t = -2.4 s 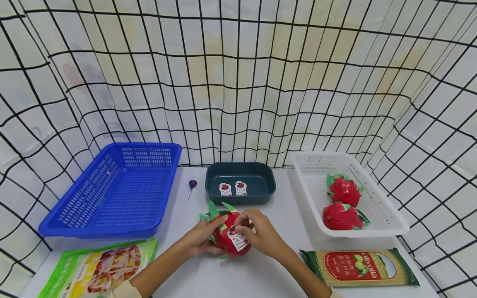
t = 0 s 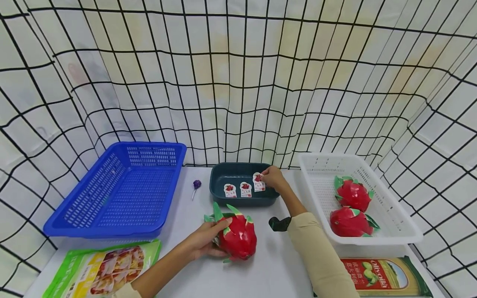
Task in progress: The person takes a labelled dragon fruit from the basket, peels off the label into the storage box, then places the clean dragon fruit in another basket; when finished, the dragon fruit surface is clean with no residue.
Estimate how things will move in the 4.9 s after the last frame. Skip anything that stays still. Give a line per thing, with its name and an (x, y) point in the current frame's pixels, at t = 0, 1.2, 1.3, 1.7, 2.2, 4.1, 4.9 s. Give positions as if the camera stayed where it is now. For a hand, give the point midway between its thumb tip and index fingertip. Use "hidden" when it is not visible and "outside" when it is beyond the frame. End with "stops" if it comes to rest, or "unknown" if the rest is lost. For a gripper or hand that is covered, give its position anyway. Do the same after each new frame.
red dragon fruit: (238, 237) (238, 238) (238, 238) (237, 238) (237, 238) (241, 253) (269, 225)
left hand: (221, 223) (220, 224) (220, 224) (220, 224) (219, 224) (224, 235) (254, 210)
right hand: (252, 177) (250, 185) (250, 186) (252, 180) (246, 190) (396, 207) (393, 209)

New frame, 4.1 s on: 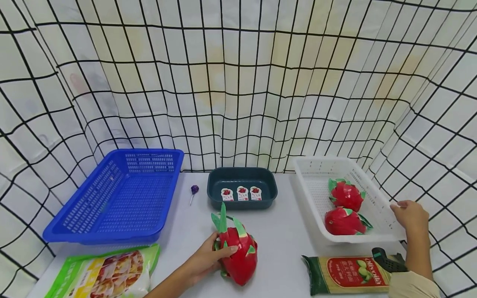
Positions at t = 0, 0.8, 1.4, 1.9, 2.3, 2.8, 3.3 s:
red dragon fruit: (238, 254) (266, 226) (314, 180) (328, 185) (330, 193) (327, 198) hidden
left hand: (222, 237) (250, 211) (296, 169) (315, 169) (320, 178) (319, 185) unknown

